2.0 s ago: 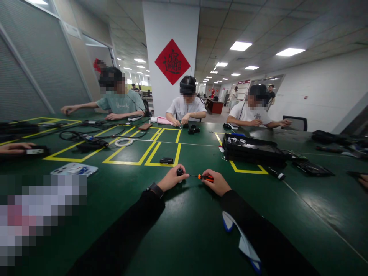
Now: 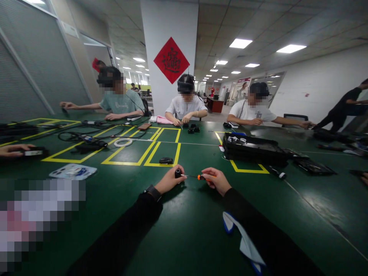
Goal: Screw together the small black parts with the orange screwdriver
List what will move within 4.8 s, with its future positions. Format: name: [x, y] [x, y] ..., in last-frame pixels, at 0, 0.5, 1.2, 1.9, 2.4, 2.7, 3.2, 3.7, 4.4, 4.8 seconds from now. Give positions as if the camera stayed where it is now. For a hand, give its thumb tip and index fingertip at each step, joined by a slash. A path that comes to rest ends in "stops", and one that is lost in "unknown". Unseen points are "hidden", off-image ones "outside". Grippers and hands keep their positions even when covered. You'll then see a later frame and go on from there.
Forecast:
right hand: [205, 175]/[203, 173] [205, 175]/[203, 174] [204, 178]/[203, 176] [204, 178]/[203, 177] [201, 182]/[201, 175] [203, 177]/[203, 172] [201, 181]/[200, 176] [206, 173]/[203, 170] [205, 173]/[203, 172] [205, 176]/[205, 172]

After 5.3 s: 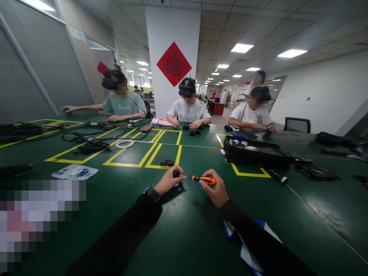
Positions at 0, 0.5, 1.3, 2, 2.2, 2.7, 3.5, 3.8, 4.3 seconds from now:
right hand: [202, 181]/[204, 178] [198, 185]/[199, 184] [200, 180]/[199, 179] [199, 183]/[196, 178] [199, 184]/[199, 179] [199, 186]/[199, 182] [200, 184]/[200, 181] stops

